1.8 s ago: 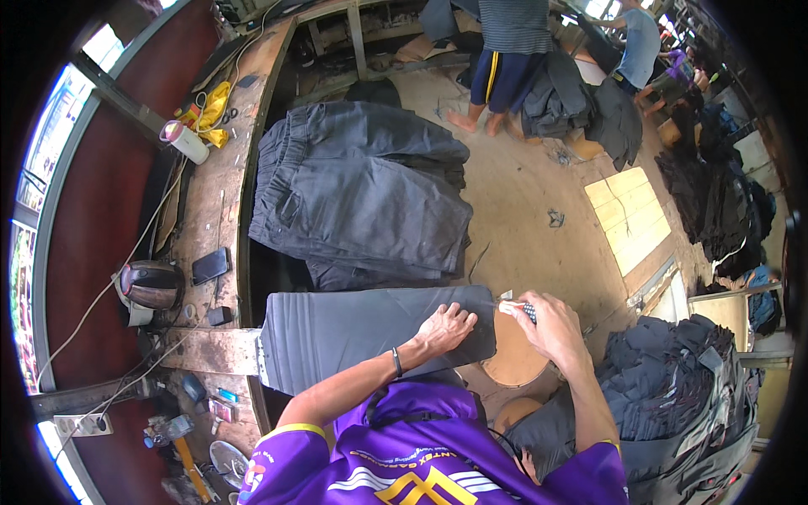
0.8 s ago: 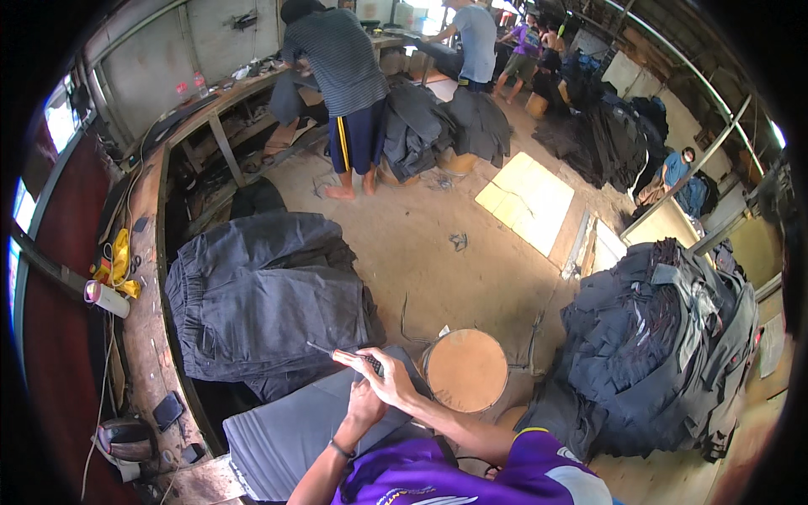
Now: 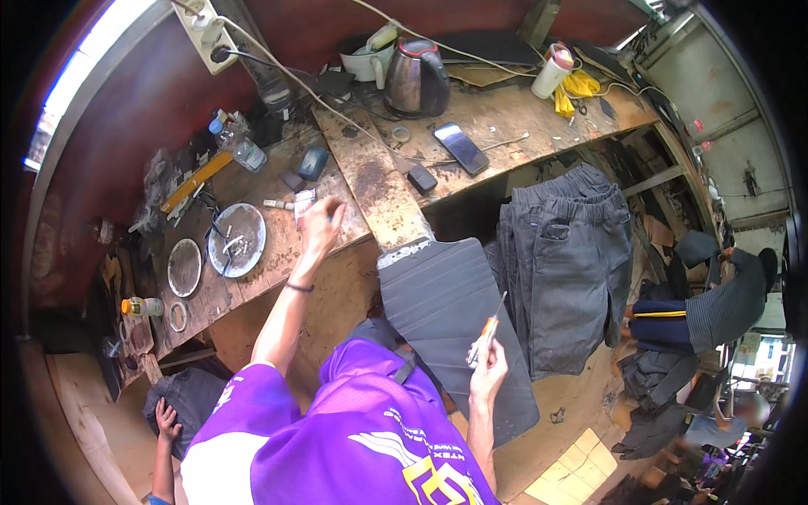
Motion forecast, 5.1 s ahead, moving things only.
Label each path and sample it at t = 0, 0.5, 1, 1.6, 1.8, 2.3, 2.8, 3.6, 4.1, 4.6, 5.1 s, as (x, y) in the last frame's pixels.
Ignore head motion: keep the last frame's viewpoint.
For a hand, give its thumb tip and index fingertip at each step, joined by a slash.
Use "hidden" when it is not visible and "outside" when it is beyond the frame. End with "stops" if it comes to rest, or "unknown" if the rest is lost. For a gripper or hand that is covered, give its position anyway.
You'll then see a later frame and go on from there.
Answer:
pointed hand tool with orange and checkered handle: (486, 335) (485, 348) (515, 386) (562, 399) (559, 411) (556, 390) (587, 69) (493, 49) (529, 145) (498, 136) (509, 71)
creased dark grey board with tapered end: (454, 328) (454, 328) (456, 329) (571, 306) (609, 317) (608, 311) (604, 43) (491, 41) (500, 45) (500, 45) (510, 32)
stack of dark flat boards: hidden hidden hidden hidden hidden (460, 50) (460, 50) (460, 50) (460, 50) (508, 67) (504, 45)
left hand: (346, 206)/(344, 205) (402, 174)/(393, 163) (387, 302)/(389, 303) (527, 309)/(534, 289) (545, 377)/(556, 356) (532, 162)/(526, 151) (450, 61)/(449, 63) (452, 58)/(448, 51) (489, 69)/(490, 48) (494, 71)/(492, 48) (488, 49)/(483, 38)
right hand: (484, 342)/(485, 335) (483, 345)/(484, 348) (510, 375)/(523, 381) (558, 387)/(563, 381) (557, 399)/(563, 391) (561, 370)/(569, 371) (577, 52)/(588, 64) (482, 42)/(497, 52) (517, 129)/(518, 140) (488, 123)/(484, 136) (501, 63)/(501, 71)

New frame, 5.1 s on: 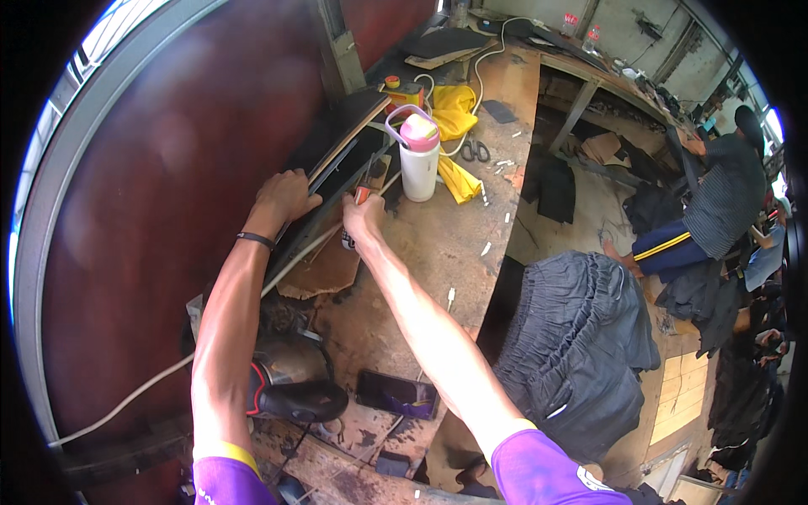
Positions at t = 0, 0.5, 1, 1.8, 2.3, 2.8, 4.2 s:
pointed hand tool with orange and checkered handle: (361, 196) (340, 190) (316, 163) (733, 152) (703, 437) (617, 436) outside
creased dark grey board with tapered end: (318, 145) (306, 147) (288, 137) (293, 221) (293, 221) (293, 221) hidden
grey rounded board with pale border: (347, 174) (327, 180) (308, 169) (585, 22) (695, 348) (542, 368) (461, 242)
stack of dark flat boards: (328, 162) (314, 153) (297, 138) (306, 212) (332, 271) (332, 271) hidden
left hand: (314, 199)/(297, 182) (294, 187)/(281, 171) (273, 180)/(265, 164) (337, 206)/(329, 186) (506, 239)/(498, 222) (529, 341)/(513, 298) (559, 501)/(552, 489)
right hand: (344, 195)/(353, 204) (324, 188)/(348, 178) (298, 171)/(327, 159) unknown

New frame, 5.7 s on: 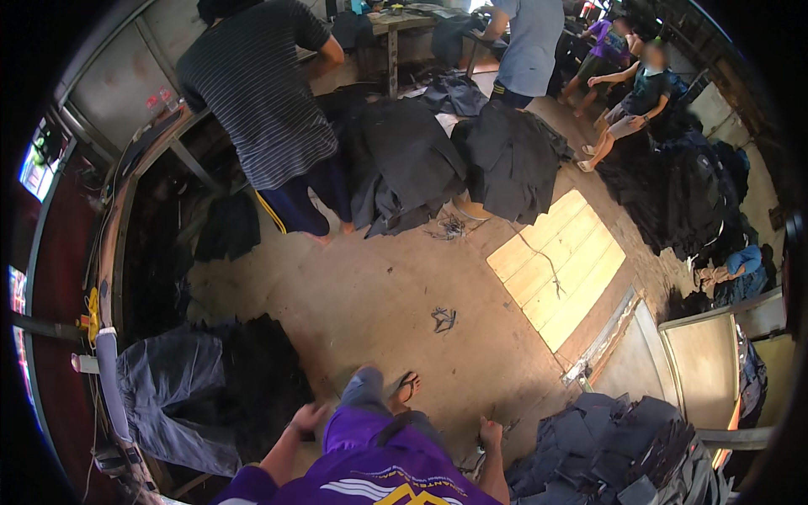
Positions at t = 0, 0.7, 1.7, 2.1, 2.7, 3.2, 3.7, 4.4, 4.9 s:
pointed hand tool with orange and checkered handle: (485, 429) hidden (510, 167) (506, 171) (505, 170) (496, 146) (440, 98) (480, 209) (323, 272)
left hand: (327, 412)/(320, 414) (422, 225)/(414, 233) (437, 207)/(436, 219) (453, 252)/(453, 264) (520, 18)/(527, 18) (524, 19)/(528, 25) (530, 23)/(535, 24) (471, 62)/(445, 14) (255, 239)/(250, 243)
right hand: (479, 419)/(482, 429) (523, 293)/(526, 305) (505, 169)/(507, 156) (503, 172)/(507, 160) (502, 171)/(507, 159) (483, 138)/(486, 139) (433, 90)/(435, 94) (479, 214)/(479, 209) (324, 276)/(327, 272)

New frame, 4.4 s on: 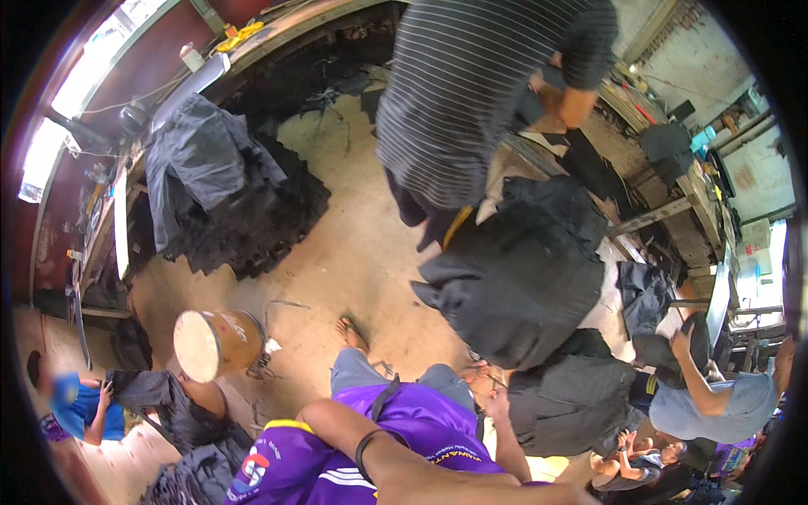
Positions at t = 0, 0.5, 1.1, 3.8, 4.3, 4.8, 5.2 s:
pointed hand tool with orange and checkered handle: (494, 394) (358, 253) (340, 141) (523, 145) (462, 120) (418, 100) (376, 110)
dark grey board with clear-taped edges: hidden hidden hidden (549, 141) (474, 100) (380, 83) (339, 73)
left hand: outside (308, 189)/(313, 179) (263, 160)/(262, 165) unknown
right hand: (487, 395)/(495, 392) (352, 257)/(361, 256) (333, 141)/(342, 145) (534, 141)/(533, 144) (466, 113)/(469, 118) (411, 96)/(417, 101) (379, 97)/(386, 103)

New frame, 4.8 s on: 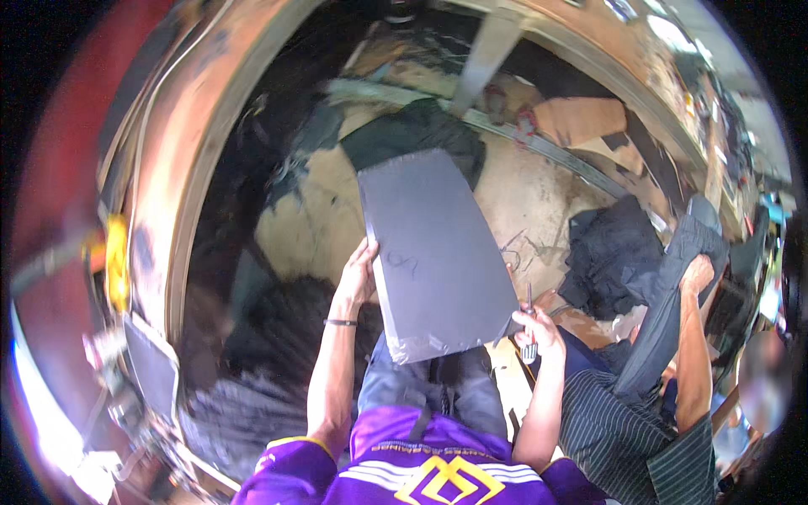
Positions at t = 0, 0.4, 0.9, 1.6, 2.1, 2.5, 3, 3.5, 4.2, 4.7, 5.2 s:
pointed hand tool with orange and checkered handle: (529, 331) (487, 390) (449, 440) outside outside (429, 492) outside outside (282, 480) (286, 482) outside
dark grey board with clear-taped edges: (436, 255) (381, 318) (367, 390) (443, 485) (433, 497) (368, 490) outside outside (259, 482) stops
left hand: (372, 245)/(379, 234) (344, 357)/(340, 331) (378, 401)/(344, 390) (398, 423)/(374, 403) (393, 504)/(386, 489) (347, 498)/(342, 486) outside outside (251, 487)/(246, 482) (222, 465)/(215, 458) (215, 458)/(213, 453)
right hand: (514, 314)/(520, 310) (481, 361)/(496, 374) (424, 418)/(443, 426) (488, 503)/(502, 497) outside (407, 497)/(412, 479) outside outside/(335, 501) (274, 485)/(276, 477) (278, 483)/(280, 472) (290, 500)/(299, 490)

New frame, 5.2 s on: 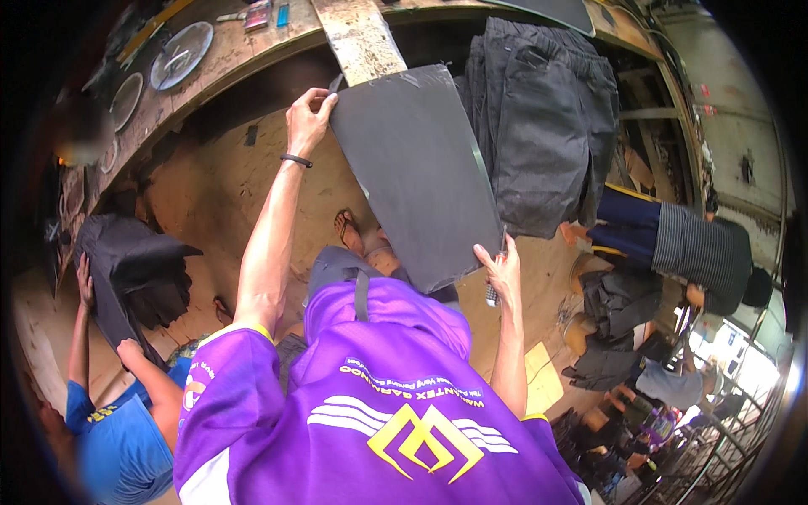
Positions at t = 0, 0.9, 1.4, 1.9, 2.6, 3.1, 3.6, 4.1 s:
pointed hand tool with orange and checkered handle: (497, 271) (508, 246) (490, 203) (380, 123) (386, 117) (494, 203) (490, 216) (461, 215)
dark grey board with clear-taped edges: (419, 174) (412, 166) (412, 165) (421, 146) (419, 148) (413, 155) (481, 99) (465, 105)
left hand: (335, 95)/(328, 93) (327, 98)/(323, 94) (335, 101)/(335, 97) (344, 101)/(340, 96) (329, 112)/(324, 118) (338, 108)/(340, 109) outside outside
right hand: (475, 246)/(496, 233) (483, 233)/(507, 220) (468, 190)/(484, 184) (366, 116)/(378, 121) (364, 112)/(378, 126) (472, 188)/(487, 191) (483, 207)/(501, 179) (461, 215)/(477, 175)

